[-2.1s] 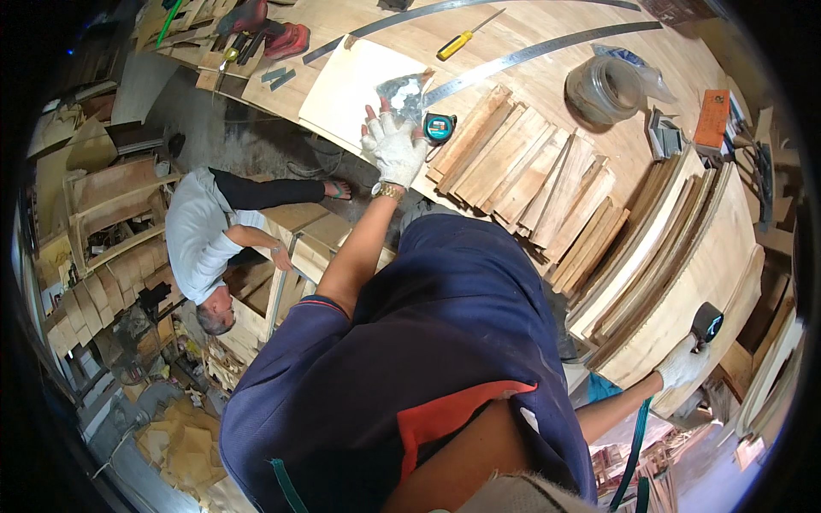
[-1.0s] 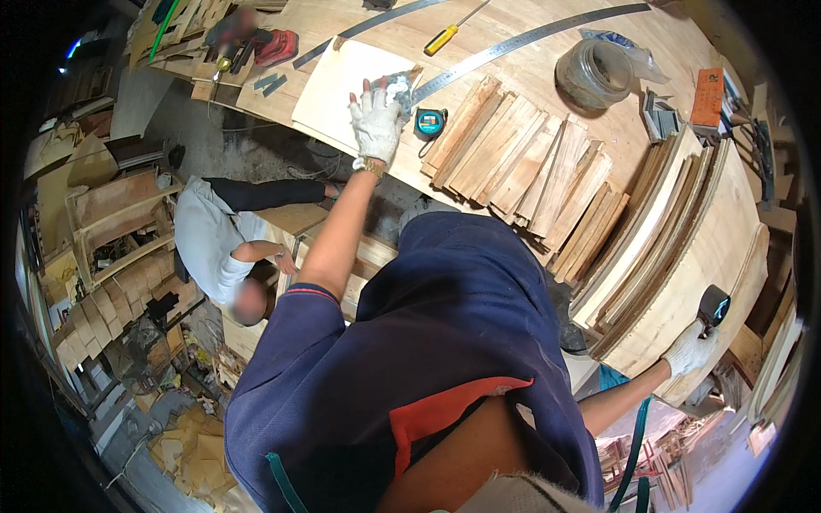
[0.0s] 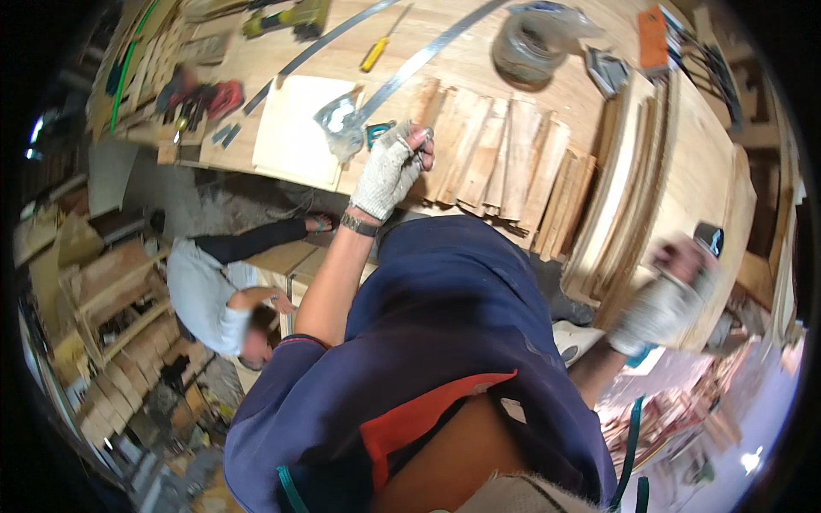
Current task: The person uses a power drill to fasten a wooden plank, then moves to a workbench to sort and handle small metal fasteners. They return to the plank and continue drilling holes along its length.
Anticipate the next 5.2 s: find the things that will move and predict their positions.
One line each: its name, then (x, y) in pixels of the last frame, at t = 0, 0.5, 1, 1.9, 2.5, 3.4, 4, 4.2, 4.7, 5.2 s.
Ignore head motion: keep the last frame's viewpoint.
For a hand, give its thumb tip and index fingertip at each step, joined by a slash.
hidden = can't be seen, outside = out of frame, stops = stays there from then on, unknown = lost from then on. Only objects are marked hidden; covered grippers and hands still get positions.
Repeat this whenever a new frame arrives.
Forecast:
silver bolt: hidden (524, 171) (536, 173) (683, 286) (683, 295) stops
silver bolt: hidden hidden hidden hidden hidden (737, 249) (554, 249) (549, 252) hidden hidden
left hand: (419, 133)/(421, 135) (507, 166)/(507, 166) (481, 151)/(492, 147) (479, 171)/(476, 175) (498, 231)/(494, 236) (559, 258)/(562, 260) (544, 256)/(541, 247) (549, 265)/(550, 248) (550, 266)/(544, 255) (653, 273)/(644, 263)
right hand: (683, 244)/(684, 240) (521, 178)/(522, 175) (532, 176)/(523, 161) (671, 273)/(672, 277) (713, 232)/(712, 233) (728, 245)/(732, 237) (566, 246)/(562, 233) (564, 237)/(552, 233) (613, 299)/(617, 288) (668, 260)/(669, 253)

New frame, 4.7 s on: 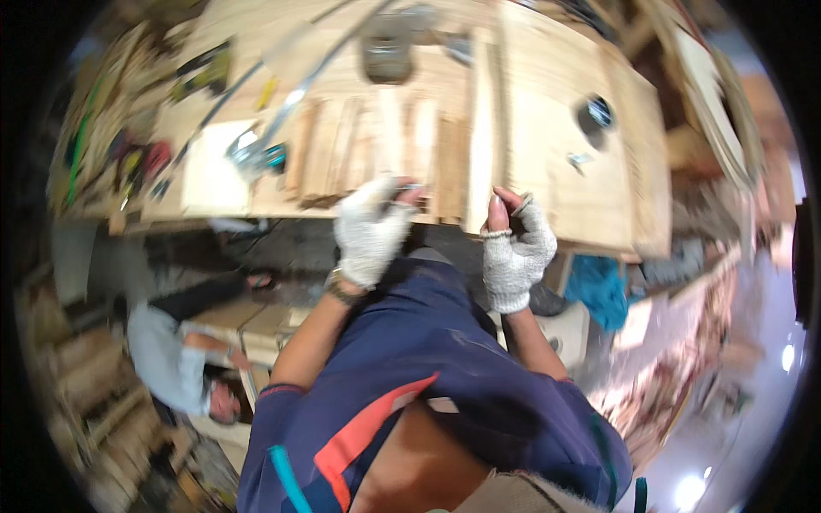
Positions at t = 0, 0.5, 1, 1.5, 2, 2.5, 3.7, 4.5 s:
silver bolt: hidden hidden hidden hidden hidden hidden (589, 114) (573, 135)
left hand: (421, 190)/(414, 184) (532, 158)/(522, 157) (383, 203)/(371, 206) (250, 332)/(254, 333) (257, 355)/(255, 355) (250, 279)/(248, 277) (558, 168)/(549, 154) (539, 118)/(531, 122)
right hand: (502, 198)/(503, 190) (559, 157)/(561, 154) (399, 199)/(392, 195) (283, 298)/(279, 285) (273, 322)/(268, 307) (288, 316)/(289, 295) (600, 118)/(597, 115) (587, 148)/(595, 144)

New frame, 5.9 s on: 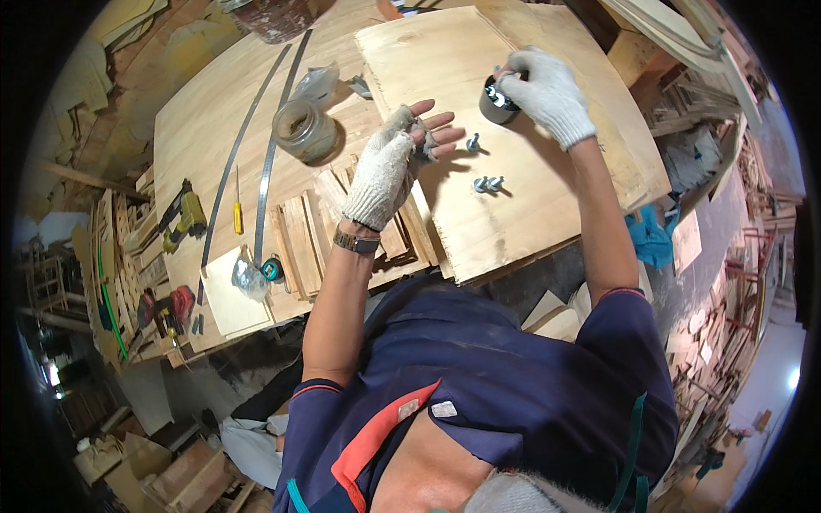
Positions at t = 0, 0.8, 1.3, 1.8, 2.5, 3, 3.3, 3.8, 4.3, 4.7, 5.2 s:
silver bolt: (495, 185) (495, 185) (495, 185) (486, 171) (488, 152) (489, 140) (489, 133) (492, 142) (491, 135) (500, 140) (488, 146)
silver bolt: (481, 185) (481, 185) (481, 185) (464, 171) hidden hidden hidden hidden (444, 123) (452, 138) (444, 145)
silver bolt: (499, 77) (446, 115) (462, 123) hidden hidden hidden hidden hidden (478, 141) stops
left hand: (420, 128)/(430, 109) (432, 103)/(447, 111) (458, 117)/(453, 120) (465, 161)/(458, 152) (504, 108)/(499, 100) (488, 143)/(480, 121) (477, 144)/(459, 109) (450, 136)/(435, 129) (444, 132)/(434, 126) (457, 145)/(443, 133) (326, 162)/(385, 125)
right hand: (493, 78)/(504, 75) (454, 123)/(463, 112) (483, 126)/(486, 111) (492, 174)/(495, 166) (513, 98)/(499, 84) (491, 126)/(487, 112) (494, 136)/(492, 120) (501, 137)/(496, 127) (491, 140)/(486, 124) (496, 148)/(490, 124) (451, 188)/(450, 172)

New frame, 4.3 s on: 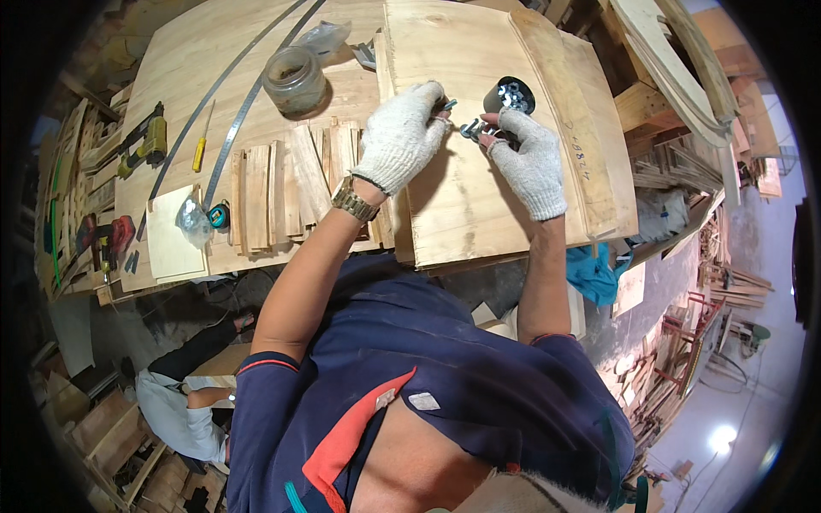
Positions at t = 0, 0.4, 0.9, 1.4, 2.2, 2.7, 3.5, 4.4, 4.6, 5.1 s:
silver bolt: (449, 106) (450, 125) stops
flat silver washer: hidden hidden hidden hidden hidden hidden (212, 206) (394, 195) (392, 191) (354, 192)
left hand: (445, 116)/(436, 108) (452, 133)/(441, 118) (320, 107)/(393, 89) (284, 171)/(345, 141) (224, 234)/(219, 233) (223, 232)/(218, 229) (210, 210)/(213, 206) (381, 204)/(390, 191) (378, 204)/(388, 189) (346, 199)/(359, 191)
right hand: (487, 138)/(487, 122) (489, 147)/(491, 123) (442, 169)/(445, 152) (426, 185)/(432, 184) (483, 170)/(487, 175) (494, 170)/(502, 176) (509, 171)/(510, 172) (403, 201)/(406, 191) (401, 200)/(404, 188) (359, 199)/(359, 183)

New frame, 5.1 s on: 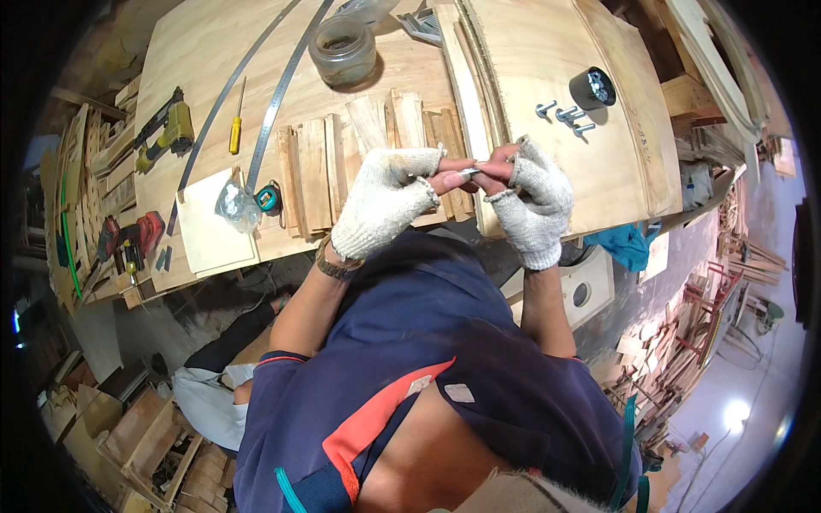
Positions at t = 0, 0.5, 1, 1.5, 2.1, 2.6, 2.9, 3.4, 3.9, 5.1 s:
clear plastic bag of washers: (237, 205) (237, 205) (237, 205) (237, 205) (237, 205) (240, 201) (230, 196) (230, 99) outside hidden
flat silver washer: (468, 172) (409, 182) (388, 188) (360, 195) (414, 184) (560, 151) hidden hidden hidden hidden
left hand: (462, 179)/(466, 170) (409, 195)/(416, 186) (391, 206)/(394, 190) (364, 213)/(367, 199) (289, 212)/(276, 197) (258, 222)/(249, 221) (228, 216)/(223, 206) (192, 87)/(192, 91) outside (604, 19)/(594, 12)
right hand: (474, 179)/(478, 163) (416, 191)/(408, 166) (395, 204)/(388, 169) (369, 208)/(359, 178) (420, 194)/(417, 168) (559, 156)/(565, 134) (630, 170)/(643, 162) (635, 166)/(631, 166) (631, 190)/(621, 200) (636, 197)/(618, 219)

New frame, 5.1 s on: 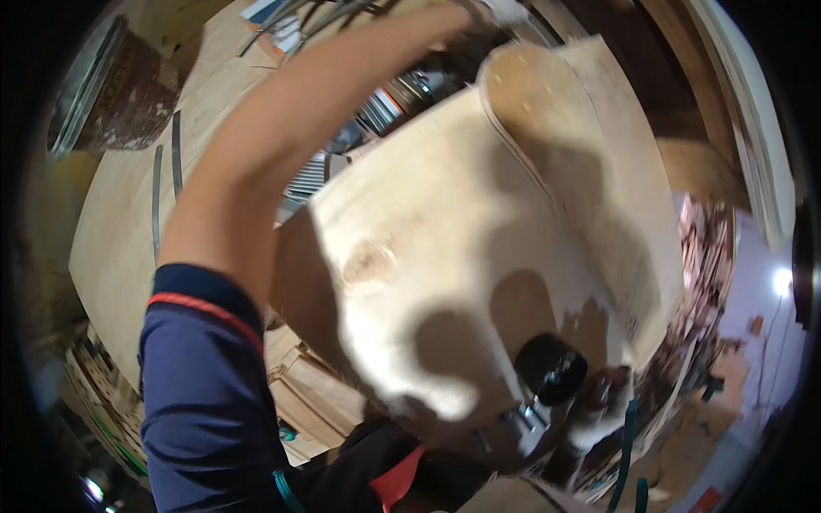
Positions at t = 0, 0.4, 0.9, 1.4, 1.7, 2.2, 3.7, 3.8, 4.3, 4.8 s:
small black cup of fasteners: (550, 368) (550, 368) (550, 368) (550, 368) (550, 368) (550, 368) (516, 303) (517, 292) (535, 330) (522, 306)
flat silver washer: hidden (596, 349) (579, 322) (571, 344) stops
left hand: (517, 7)/outside (515, 24)/outside (456, 434)/(435, 414) (454, 445)/(424, 445) (453, 444)/(424, 445) (516, 424)/(500, 420) stops
right hand: (616, 382)/(601, 374) (583, 346)/(586, 337) (566, 321)/(575, 297) (557, 316)/(552, 299) (533, 301)/(526, 285) (578, 362)/(580, 347) (549, 283)/(526, 273) (548, 276)/(528, 262) (588, 356)/(581, 341) (545, 284)/(521, 272)

